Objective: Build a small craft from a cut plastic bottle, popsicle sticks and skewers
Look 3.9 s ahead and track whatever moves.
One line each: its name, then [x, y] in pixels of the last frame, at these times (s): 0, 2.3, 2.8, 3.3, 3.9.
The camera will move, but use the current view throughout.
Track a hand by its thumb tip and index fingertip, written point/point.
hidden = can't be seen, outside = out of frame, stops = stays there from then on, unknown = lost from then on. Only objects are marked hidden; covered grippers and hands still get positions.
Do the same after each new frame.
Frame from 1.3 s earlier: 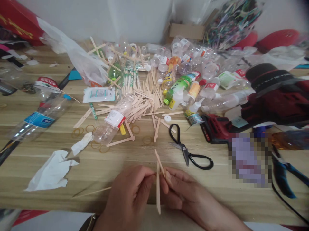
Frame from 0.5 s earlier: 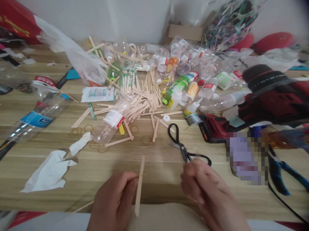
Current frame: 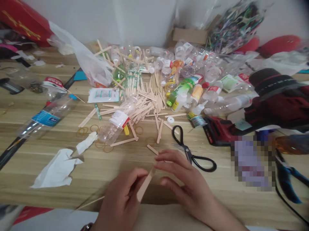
skewer with popsicle stick attached: [146, 184] hidden hidden [140, 174] [150, 162]
single popsicle stick with hole: [154, 151] [160, 156] stops
glue bottle with yellow-green label: [195, 112] [198, 109] [199, 113] [195, 158] [188, 142]
right hand: [162, 179]/[154, 169] [193, 116]/[199, 112] [186, 116]/[193, 113] [188, 160]/[189, 149] [197, 138]/[185, 131]

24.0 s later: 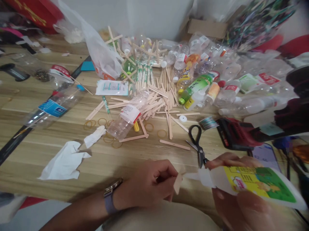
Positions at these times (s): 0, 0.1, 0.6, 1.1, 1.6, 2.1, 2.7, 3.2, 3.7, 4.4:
skewer with popsicle stick attached: [179, 180] [183, 183] [183, 180] [185, 183] [180, 183] [181, 179] [178, 183] [182, 181] [182, 184] [173, 175]
glue bottle with yellow-green label: [249, 183] [250, 184] [257, 193] [258, 190] [259, 183] [241, 170] [245, 176] [255, 184] [245, 176] [241, 162]
left hand: [180, 181]/[174, 187] [179, 182]/[174, 187] [178, 182]/[177, 188] [179, 183]/[178, 192] [178, 184]/[176, 194] [183, 184]/[178, 194] [181, 185]/[175, 193] [178, 183]/[176, 191] [179, 182]/[173, 190] [174, 172]/[169, 181]
right hand: [244, 190]/[230, 167] [247, 192]/[232, 169] [250, 203]/[238, 173] [242, 189]/[234, 170] [239, 178]/[236, 161] [240, 174]/[223, 156] [229, 176]/[224, 160] [237, 183]/[229, 165] [231, 174]/[227, 158] [240, 163]/[230, 145]

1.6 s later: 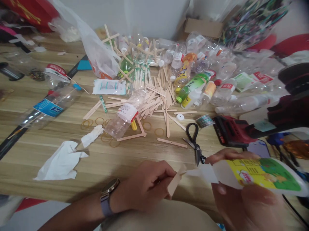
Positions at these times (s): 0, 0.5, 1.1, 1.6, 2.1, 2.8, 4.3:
skewer with popsicle stick attached: [177, 179] [178, 175] [174, 180] [179, 178] [178, 180] [170, 171] [166, 166]
glue bottle with yellow-green label: [250, 175] [233, 164] [237, 169] [246, 176] [237, 169] [235, 156] [185, 121]
left hand: [175, 181]/[173, 191] [180, 180]/[175, 191] [178, 181]/[172, 190] [175, 179]/[173, 188] [175, 178]/[170, 186] [171, 168]/[167, 178] [160, 166]/[159, 176]
right hand: [233, 172]/[230, 156] [233, 168]/[218, 151] [223, 170]/[219, 156] [230, 176]/[224, 160] [225, 168]/[222, 154] [234, 158]/[225, 141] [176, 134]/[168, 132]

